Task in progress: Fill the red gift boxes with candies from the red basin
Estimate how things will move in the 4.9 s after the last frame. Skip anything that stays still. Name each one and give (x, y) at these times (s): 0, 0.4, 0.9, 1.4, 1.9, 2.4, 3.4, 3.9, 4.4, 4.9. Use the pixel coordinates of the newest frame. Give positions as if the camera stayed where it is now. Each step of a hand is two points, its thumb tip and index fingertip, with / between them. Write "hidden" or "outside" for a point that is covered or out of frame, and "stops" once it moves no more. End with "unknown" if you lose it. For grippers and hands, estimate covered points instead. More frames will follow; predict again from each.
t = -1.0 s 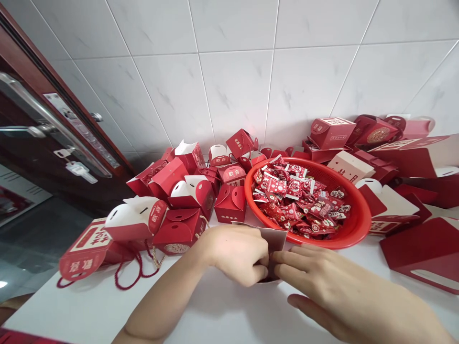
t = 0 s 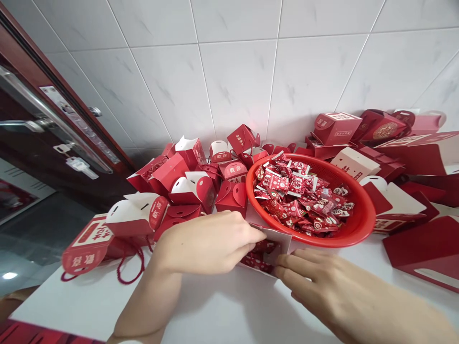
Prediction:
red floral gift box with gold characters: (263, 254) (263, 262) (267, 258) (266, 261) (266, 257) (268, 252) (279, 266) (286, 287) (318, 290) (371, 322)
left hand: (252, 243)/(258, 257) (243, 245)/(256, 240) (244, 241)/(262, 222) (236, 240)/(265, 204) (242, 228)/(245, 234) (256, 205)/(245, 213) (266, 222)/(281, 199) (268, 241)/(271, 230) (299, 252)/(305, 235) (341, 280)/(343, 279)
right hand: (300, 280)/(273, 284) (305, 287)/(275, 288) (300, 259)/(297, 258) (294, 250)/(284, 228) (294, 239)/(285, 245) (295, 216)/(292, 218) (297, 224)/(282, 211) (300, 235)/(287, 225) (326, 236)/(311, 236) (321, 289)/(375, 264)

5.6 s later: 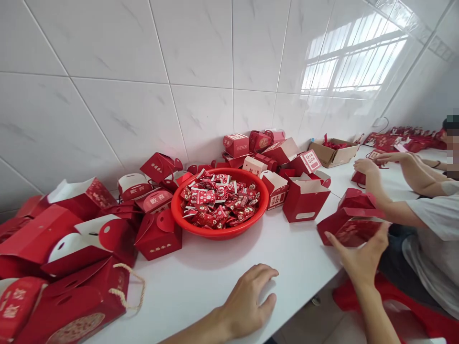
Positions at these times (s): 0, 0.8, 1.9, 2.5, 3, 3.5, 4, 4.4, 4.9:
red floral gift box with gold characters: (351, 229) (360, 210) hidden hidden (322, 216) (322, 216) (322, 216) (322, 216) hidden
red gift box with slot window and white interior: (306, 200) (306, 200) (303, 207) (264, 231) (200, 272) (183, 271) (183, 272) (178, 273) (179, 275)
left hand: (272, 297)/(279, 275) (268, 297)/(280, 284) (260, 269)/(272, 265) (239, 244)/(248, 237) (194, 239)/(199, 233) (182, 224)/(191, 224) (178, 246)/(191, 235) (176, 240)/(191, 236) (176, 241)/(190, 230)
right hand: (323, 231)/(383, 219) (337, 219)/(368, 217) (322, 196)/(329, 204) unknown

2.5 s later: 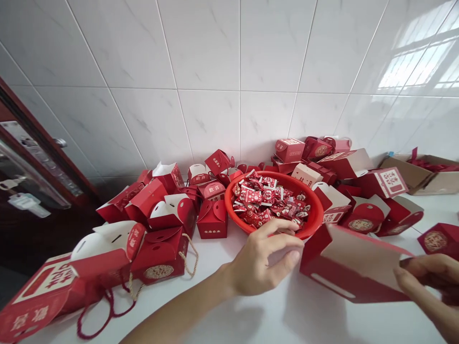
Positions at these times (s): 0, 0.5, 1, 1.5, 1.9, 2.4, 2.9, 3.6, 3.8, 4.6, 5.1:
red gift box with slot window and white interior: (319, 250) (252, 265) (236, 258) stops
small red candy with white round label: hidden hidden hidden hidden hidden hidden (275, 204) (256, 207) (256, 207) (254, 204) (257, 209)
left hand: (297, 255)/(306, 250) (252, 233)/(256, 229) (240, 216)/(246, 218) (236, 234)/(246, 228) (236, 229)/(247, 229) (237, 230)/(248, 224) (244, 205)/(247, 203) (258, 212)/(256, 216) (257, 212)/(257, 214) (253, 207)/(250, 204) (254, 210)/(249, 208)

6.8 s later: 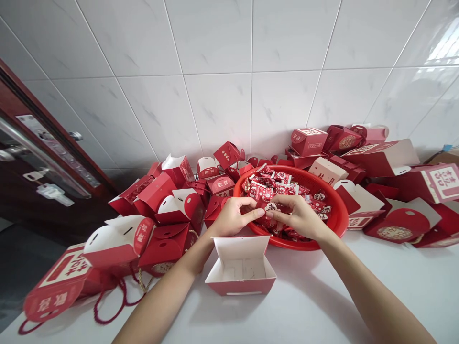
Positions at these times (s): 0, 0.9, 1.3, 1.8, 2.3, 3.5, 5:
larger red candy packet with gold flower pattern: hidden hidden hidden hidden hidden (297, 200) (270, 199)
left hand: (267, 210)/(259, 217) (264, 213)/(265, 210) (262, 206)/(259, 203) (264, 207)/(264, 207) (260, 199)/(257, 199) (260, 202)/(262, 200) unknown
right hand: (263, 213)/(270, 218) (271, 211)/(265, 206) (268, 204)/(266, 202) (267, 206)/(268, 212) (288, 199)/(286, 201) (289, 196)/(293, 191) (271, 203)/(273, 201)

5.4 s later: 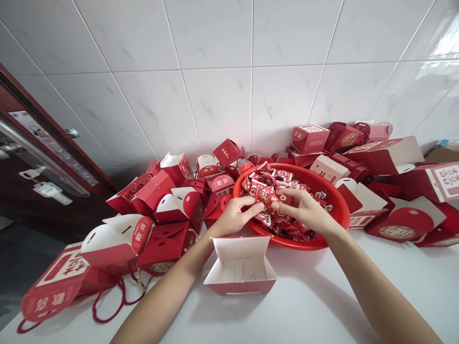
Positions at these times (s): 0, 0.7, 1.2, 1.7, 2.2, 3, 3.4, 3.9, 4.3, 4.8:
small red candy with white round label: hidden (265, 205) (268, 207) (270, 209) (265, 211) (268, 207) (267, 207) (260, 212) (238, 230) (242, 267)
larger red candy packet with gold flower pattern: (271, 196) (276, 191) (277, 192) (272, 193) (271, 195) (279, 192) (280, 191) (287, 194) (279, 204) (259, 224)
right hand: (269, 204)/(284, 209) (278, 192)/(279, 196) (279, 190)/(277, 195) (275, 194)/(281, 201) (272, 201)/(275, 206) (276, 198)/(276, 200) (275, 197)/(279, 203) (280, 200)/(281, 206) (275, 208)/(273, 215) (261, 223)/(273, 233)

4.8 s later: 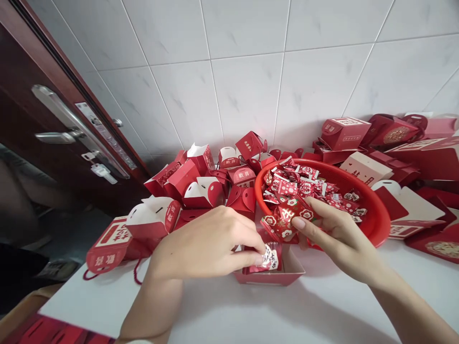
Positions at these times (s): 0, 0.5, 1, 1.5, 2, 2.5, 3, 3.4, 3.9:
red gift box with slot window and white interior: (271, 267) (264, 263) (267, 262) (267, 262) (277, 256) (271, 259) stops
small red candy with white round label: (268, 258) (264, 247) (263, 251) (264, 262) hidden hidden hidden hidden hidden
larger red candy packet with gold flower pattern: (288, 218) (294, 211) (296, 210) (297, 212) (306, 201) (295, 217) (280, 222) (278, 225) (279, 228)
left hand: (264, 255)/(262, 270) (256, 241)/(259, 245) (259, 242)/(250, 259) (250, 241)/(270, 251) (275, 241)/(282, 221) (288, 223)/(280, 230) (273, 210)/(245, 224) (268, 216)/(247, 233) (269, 217)/(251, 236)
right hand: (291, 217)/(302, 229) (300, 215)/(311, 222) (299, 213)/(311, 220) (301, 219)/(314, 226) (313, 207)/(314, 213) (302, 219)/(305, 226) (298, 226)/(303, 237) (295, 224)/(310, 239) (295, 223)/(310, 244)

